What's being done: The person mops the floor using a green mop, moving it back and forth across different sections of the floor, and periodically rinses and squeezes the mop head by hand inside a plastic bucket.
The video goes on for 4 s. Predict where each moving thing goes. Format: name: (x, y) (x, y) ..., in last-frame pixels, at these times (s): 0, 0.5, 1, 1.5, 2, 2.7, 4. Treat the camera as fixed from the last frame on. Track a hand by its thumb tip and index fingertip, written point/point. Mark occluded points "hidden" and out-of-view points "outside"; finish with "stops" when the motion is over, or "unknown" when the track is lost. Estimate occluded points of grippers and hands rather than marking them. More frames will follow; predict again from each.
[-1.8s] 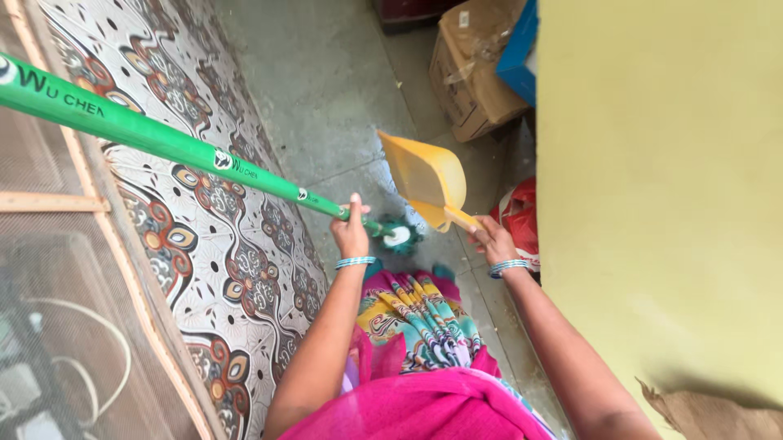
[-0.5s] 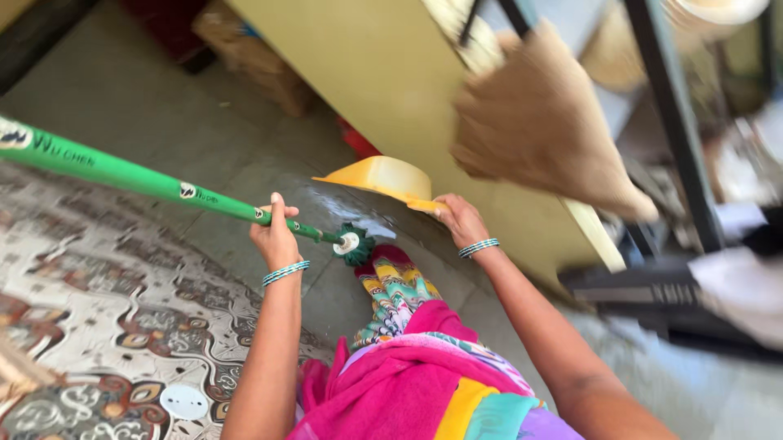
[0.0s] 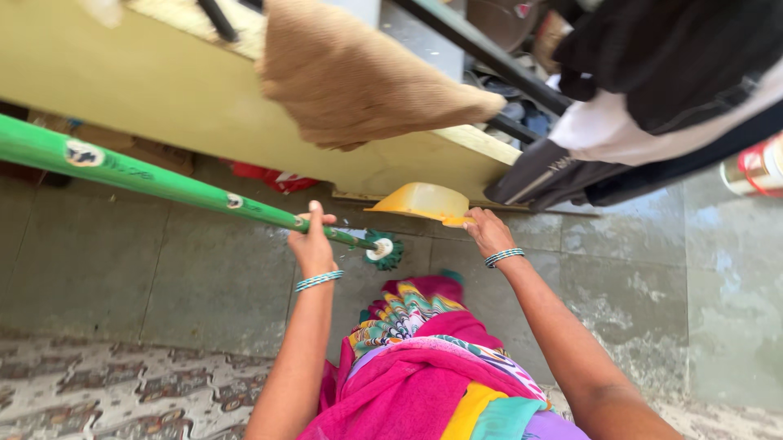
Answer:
green long-handled string mop: (245, 207) (501, 145) (779, 190) outside (760, 23) (679, 30) outside
yellow plastic dustpan: (423, 203) (571, 236) (721, 269) outside outside outside outside
left hand: (313, 204)/(322, 218) (551, 192)/(545, 208) (769, 235)/(749, 241) outside (780, 91)/(764, 100) (737, 76)/(733, 88) outside/(768, 94)
right hand: (466, 224)/(468, 217) (594, 252)/(596, 247) (721, 294)/(727, 293) outside outside outside outside

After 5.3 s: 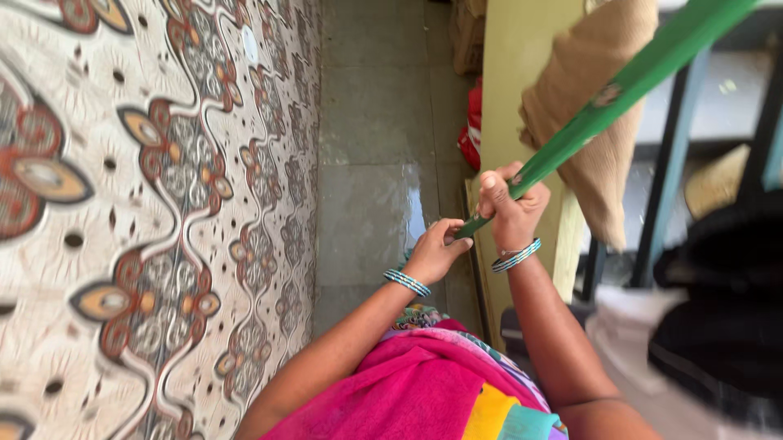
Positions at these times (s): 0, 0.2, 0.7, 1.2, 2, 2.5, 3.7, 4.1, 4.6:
green long-handled string mop: (532, 174) (505, 111) outside outside outside outside outside outside (394, 2)
left hand: (468, 241)/(461, 223) (451, 168)/(451, 161) outside outside outside outside outside outside outside
right hand: (488, 173)/(490, 187) (464, 127)/(467, 140) (405, 48)/(415, 60) outside outside outside (389, 10)/(386, 2) (371, 41)/(369, 36) (408, 61)/(405, 55)

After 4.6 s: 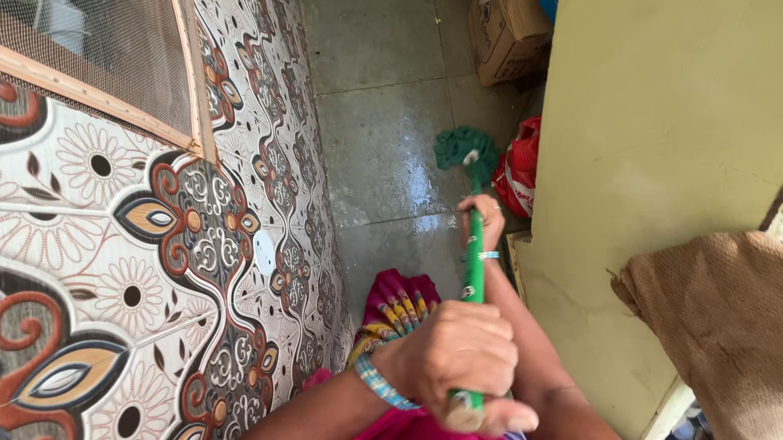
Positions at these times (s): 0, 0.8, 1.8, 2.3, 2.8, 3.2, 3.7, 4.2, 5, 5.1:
green long-handled string mop: (475, 232) (440, 219) (531, 425) outside outside outside outside outside outside outside
left hand: (531, 424)/(474, 386) (449, 312)/(441, 325) outside outside outside outside outside outside outside outside
right hand: (467, 213)/(464, 211) (434, 190)/(437, 178) (479, 344)/(477, 347) (528, 371)/(524, 379) (432, 391)/(429, 397) outside outside outside outside outside

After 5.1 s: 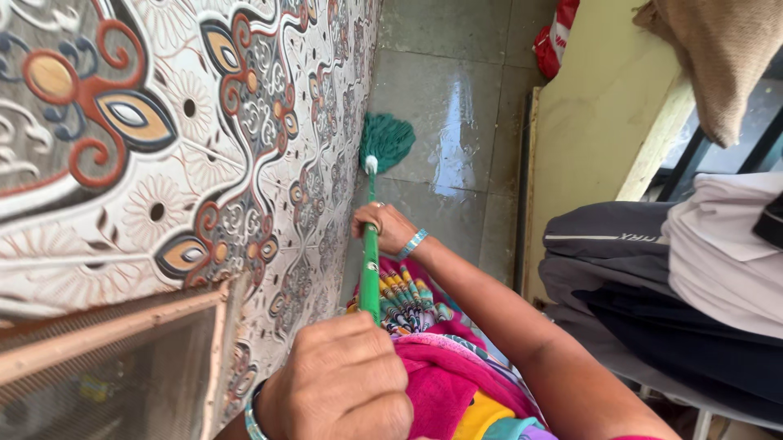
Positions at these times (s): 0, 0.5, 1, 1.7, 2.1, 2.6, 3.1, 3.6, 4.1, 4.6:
green long-handled string mop: (369, 248) (509, 254) (538, 290) outside outside (463, 306) (414, 377) outside (459, 398) (492, 327)
left hand: (403, 434)/(376, 410) (605, 424)/(579, 407) outside/(577, 426) outside outside outside outside outside outside outside
right hand: (363, 235)/(361, 230) (486, 223)/(479, 218) (517, 233)/(511, 238) (434, 389)/(438, 388) (453, 368)/(451, 372) (450, 285)/(458, 255) (415, 310)/(409, 300) (382, 410)/(389, 399) (451, 325)/(452, 319) (473, 278)/(479, 262)

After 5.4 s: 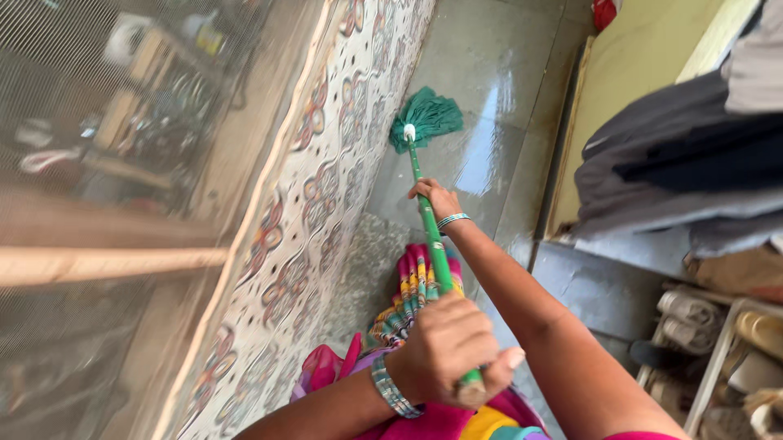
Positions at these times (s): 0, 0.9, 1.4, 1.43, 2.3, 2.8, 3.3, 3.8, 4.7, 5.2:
green long-handled string mop: (426, 211) (389, 284) (477, 169) (481, 167) (431, 244) (315, 302) (461, 253) (452, 264) (498, 178) (508, 60)
left hand: (513, 350)/(477, 357) outside (519, 268)/(490, 259) (519, 264)/(492, 255) (346, 268)/(357, 275) outside (461, 378)/(431, 355) (438, 299)/(426, 300) (581, 258)/(560, 253) outside
right hand: (422, 208)/(413, 196) (389, 263)/(387, 258) (462, 166)/(457, 153) (466, 164)/(463, 151) (446, 236)/(446, 233) (332, 277)/(330, 269) (474, 230)/(468, 219) (458, 252)/(460, 249) (475, 163)/(471, 163) (510, 117)/(520, 107)

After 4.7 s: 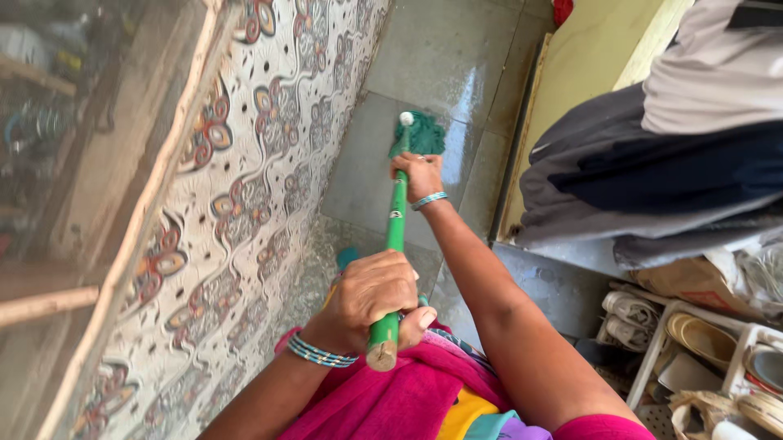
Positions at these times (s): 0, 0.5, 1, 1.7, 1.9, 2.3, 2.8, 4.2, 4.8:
green long-handled string mop: (399, 202) (405, 78) outside outside outside outside (364, 82) outside outside
left hand: (430, 310)/(404, 307) outside outside outside outside outside outside outside outside
right hand: (400, 176)/(396, 176) (434, 129)/(442, 119) (438, 62)/(440, 56) outside outside (416, 11)/(409, 8) (375, 118)/(377, 117) (274, 425)/(268, 427) outside

